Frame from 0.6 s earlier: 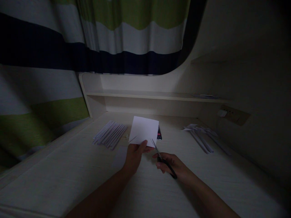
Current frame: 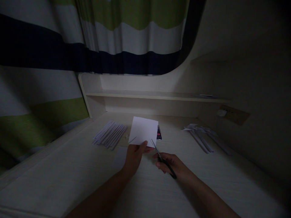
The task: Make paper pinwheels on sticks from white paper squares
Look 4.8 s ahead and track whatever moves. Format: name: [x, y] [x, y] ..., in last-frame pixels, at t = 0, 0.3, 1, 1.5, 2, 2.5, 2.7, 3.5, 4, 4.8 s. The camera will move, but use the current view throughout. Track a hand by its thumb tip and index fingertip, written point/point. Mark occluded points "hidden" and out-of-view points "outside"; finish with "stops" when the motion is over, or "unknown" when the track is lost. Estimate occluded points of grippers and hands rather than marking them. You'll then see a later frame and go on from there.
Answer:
white paper square: [144, 131] [144, 131] [146, 133] [147, 134] [147, 135] [147, 136] [147, 135] [161, 152] [159, 151] [143, 134]
black-handled scissors: [161, 157] [161, 157] [161, 156] [161, 157] [162, 156] [161, 156] [161, 157] [184, 143] [176, 146] [159, 159]
left hand: [149, 142]/[152, 146] [150, 143]/[151, 146] [152, 145]/[153, 149] [153, 147]/[154, 151] [151, 144]/[153, 148] [148, 142]/[149, 144] [148, 142]/[149, 143] [157, 156]/[159, 154] [152, 150]/[154, 147] [144, 140]/[144, 136]
right hand: [155, 164]/[153, 160] [155, 164]/[154, 161] [155, 163]/[154, 159] [155, 162]/[155, 160] [155, 163]/[157, 161] [154, 164]/[156, 162] [154, 164]/[156, 161] [176, 144]/[174, 139] [169, 153]/[170, 145] [155, 165]/[153, 166]

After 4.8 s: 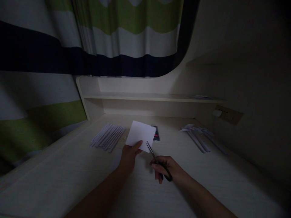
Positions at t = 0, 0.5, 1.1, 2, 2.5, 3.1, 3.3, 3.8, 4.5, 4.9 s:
white paper square: [140, 136] [144, 138] [145, 139] [145, 138] [136, 133] [157, 154] [160, 145] [149, 138] [140, 134] [141, 134]
black-handled scissors: [156, 160] [157, 160] [157, 159] [157, 159] [161, 157] [172, 147] [178, 143] [172, 147] [157, 159] [158, 159]
left hand: [142, 142]/[141, 137] [145, 143]/[145, 141] [146, 145]/[146, 142] [146, 144]/[146, 143] [138, 140]/[136, 135] [149, 151]/[152, 151] [150, 148]/[151, 142] [153, 150]/[154, 152] [147, 144]/[149, 148] [147, 144]/[150, 149]
right hand: [152, 165]/[151, 167] [152, 164]/[152, 167] [151, 164]/[153, 167] [150, 164]/[154, 167] [156, 163]/[158, 159] [166, 153]/[166, 146] [169, 147]/[170, 140] [163, 148]/[164, 144] [152, 165]/[152, 162] [152, 164]/[152, 162]

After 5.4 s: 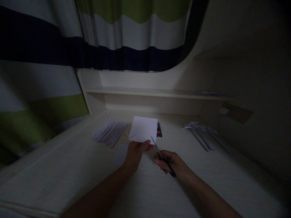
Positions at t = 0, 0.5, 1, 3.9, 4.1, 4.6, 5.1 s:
white paper square: [143, 130] [143, 131] [146, 131] [141, 132] [142, 134] [160, 152] [162, 137]
black-handled scissors: [161, 156] [161, 156] [161, 155] [161, 162] [166, 151] [176, 145] [182, 144]
left hand: [151, 140]/[153, 144] [151, 142]/[153, 147] [153, 143]/[154, 146] [144, 136]/[141, 131] [146, 139]/[142, 131] [156, 156]/[158, 149] [156, 146]/[156, 140]
right hand: [155, 161]/[155, 159] [155, 161]/[155, 158] [155, 160]/[155, 157] [153, 167]/[156, 164] [160, 153]/[161, 153] [169, 151]/[169, 145] [171, 145]/[172, 138]

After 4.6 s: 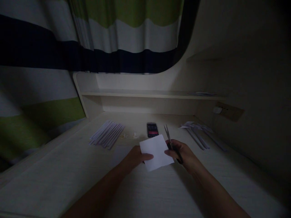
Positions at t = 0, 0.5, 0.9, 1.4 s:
white paper square: [156, 152] [158, 138] [146, 133] [139, 129]
black-handled scissors: [171, 145] [177, 143] [168, 146] [157, 156]
left hand: [153, 156]/[154, 150] [152, 147]/[152, 140] [151, 145]/[152, 149] [148, 143]/[148, 146]
right hand: [165, 151]/[165, 145] [166, 145]/[168, 138] [160, 149]/[160, 144] [151, 162]/[150, 159]

